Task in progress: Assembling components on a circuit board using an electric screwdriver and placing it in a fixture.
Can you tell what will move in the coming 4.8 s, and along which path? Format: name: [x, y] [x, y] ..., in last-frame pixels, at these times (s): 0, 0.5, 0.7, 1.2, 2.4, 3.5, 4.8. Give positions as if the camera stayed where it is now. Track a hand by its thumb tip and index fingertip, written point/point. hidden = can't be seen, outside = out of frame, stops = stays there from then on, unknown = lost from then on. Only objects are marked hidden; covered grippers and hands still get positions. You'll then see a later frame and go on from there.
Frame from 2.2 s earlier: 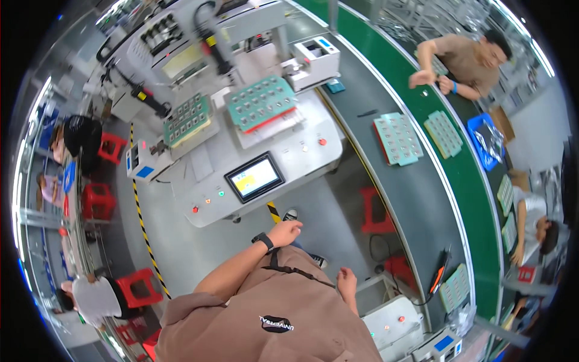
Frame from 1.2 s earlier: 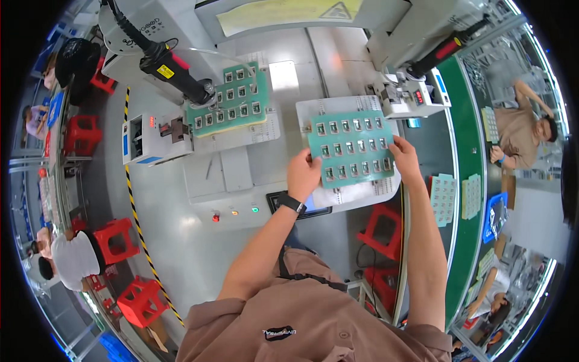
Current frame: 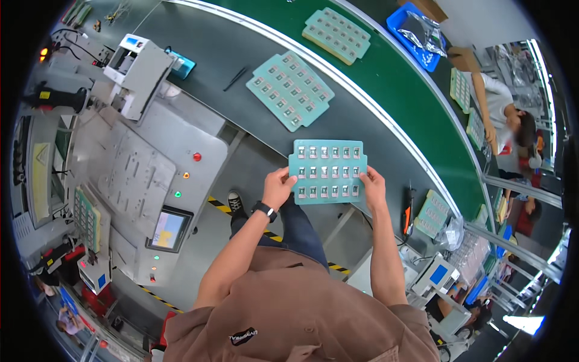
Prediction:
teal circuit board tray with red base: [328, 171] [350, 173] stops
teal circuit board tray with red base: [290, 91] [290, 91] [290, 91] [290, 91] [283, 95] [137, 176] [118, 163]
left hand: [295, 178]/[296, 169] [308, 165]/[307, 158] [279, 137]/[276, 132] [246, 74]/[244, 72] [284, 135]/[279, 132] [131, 200]/[134, 198] [180, 278]/[177, 276]
right hand: [361, 175]/[359, 167] [382, 157]/[385, 148] [357, 116]/[362, 105] [347, 99]/[353, 94] [292, 49]/[284, 51] [154, 133]/[159, 133] [257, 218]/[246, 212]

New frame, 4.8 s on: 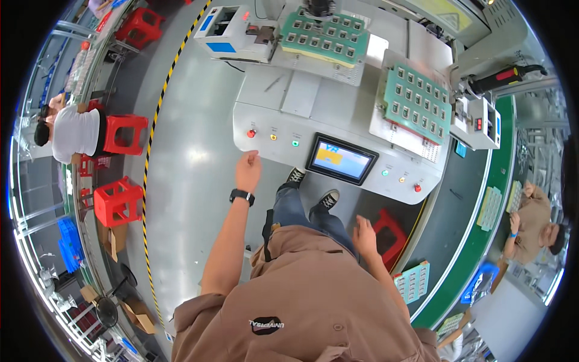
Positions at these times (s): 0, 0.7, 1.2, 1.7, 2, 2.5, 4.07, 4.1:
teal circuit board tray with red base: [412, 282] [412, 282] [412, 282] [412, 282] [412, 282] [412, 282] [441, 337] [441, 339]
left hand: [259, 157]/[258, 152] [288, 169]/[299, 147] [290, 172]/[300, 155] [299, 196]/[309, 191] [313, 221]/[325, 217] [343, 250]/[350, 248] [462, 319]/[462, 316] [463, 321]/[462, 317]
right hand: [358, 228]/[360, 217] [341, 226]/[343, 223] [337, 240]/[338, 237] [330, 246]/[331, 243] [326, 255]/[329, 253] [342, 274]/[345, 271] outside/[413, 361] outside

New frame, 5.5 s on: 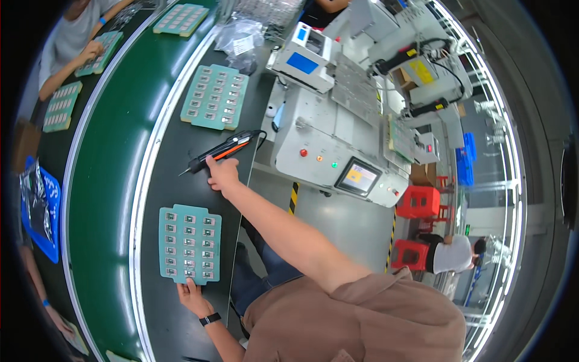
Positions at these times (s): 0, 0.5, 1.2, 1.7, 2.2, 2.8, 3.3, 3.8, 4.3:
black and orange electric screwdriver: [220, 151] [230, 152] [207, 210] [195, 221] [216, 230] [223, 234] [221, 234] [220, 232] [216, 232]
left hand: [188, 278]/[181, 271] [190, 277]/[184, 271] [195, 277]/[185, 274] [198, 294]/[184, 293] [193, 260]/[177, 255] [196, 258]/[185, 258] [194, 257]/[183, 257] [195, 258]/[182, 253] [191, 259]/[180, 253]
right hand: [208, 157]/[226, 162] [228, 139]/[237, 147] [187, 198]/[173, 176] [166, 246]/[154, 224] [171, 267]/[155, 245] [172, 271]/[153, 249] [169, 272]/[150, 249] [170, 269]/[147, 247] [166, 269]/[144, 247]

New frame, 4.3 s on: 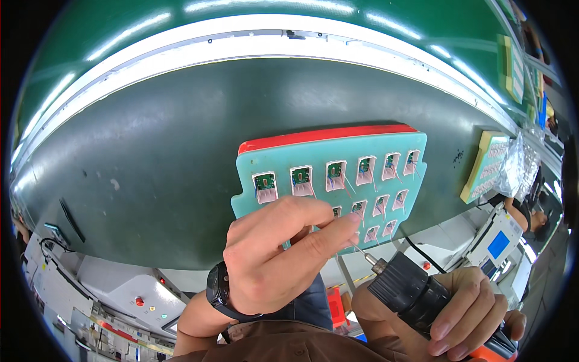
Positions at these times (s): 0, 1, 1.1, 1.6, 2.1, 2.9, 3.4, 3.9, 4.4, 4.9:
black and orange electric screwdriver: [437, 310] [437, 307] [438, 307] [437, 293] [417, 261] [415, 261] [405, 252] [428, 252] [477, 300] [469, 272]
left hand: [325, 235]/[349, 221] [345, 237]/[351, 215] [345, 237]/[351, 215] [333, 232]/[341, 202] [314, 200]/[333, 180] [315, 204]/[336, 183] [318, 204]/[336, 184] [331, 196]/[342, 186] [320, 195]/[338, 176] [307, 199]/[334, 171]

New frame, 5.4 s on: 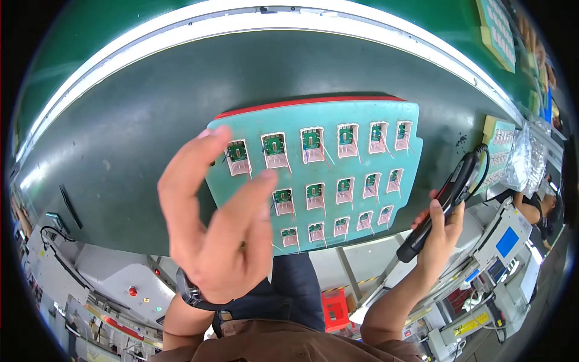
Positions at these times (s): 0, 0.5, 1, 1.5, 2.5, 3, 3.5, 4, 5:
teal circuit board tray with red base: [315, 179] [315, 182] [319, 180] [320, 181] [366, 233] [357, 254] [306, 164] [292, 131] [292, 131]
black and orange electric screwdriver: [441, 206] [442, 200] [432, 191] [451, 168] [451, 168] [451, 168] [451, 168] [451, 168] [459, 255]
left hand: [248, 203]/[260, 175] [224, 199]/[208, 165] [231, 205]/[229, 196] [233, 206]/[230, 191] [210, 253]/[209, 216] [200, 276]/[197, 242] [195, 176]/[202, 176] [201, 117]/[200, 98] [420, 127]/[422, 126]
right hand: [440, 200]/[446, 192] [435, 192]/[448, 183] [428, 184]/[455, 173] [412, 179]/[415, 159] [457, 249]/[468, 215] [462, 258]/[476, 222] [396, 173]/[397, 150] [406, 154]/[437, 161] [434, 245]/[441, 213]

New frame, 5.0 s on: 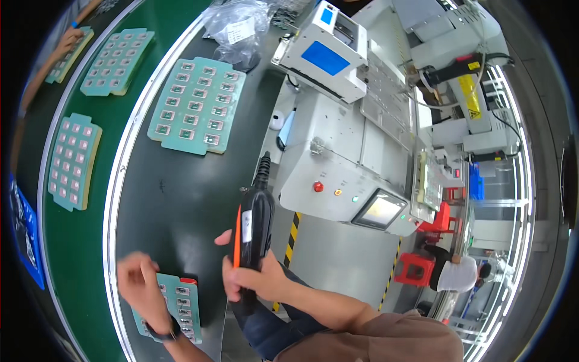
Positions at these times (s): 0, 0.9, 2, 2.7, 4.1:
black and orange electric screwdriver: [252, 240] [179, 348] [189, 353] [170, 328] [169, 325]
left hand: [143, 258]/[141, 260] [191, 333]/[177, 336] [205, 342]/[188, 344] [170, 334]/[161, 321] [165, 318]/[161, 318]
right hand: [225, 275]/[215, 237] outside/[109, 343] outside outside/[125, 356] outside/[130, 343]

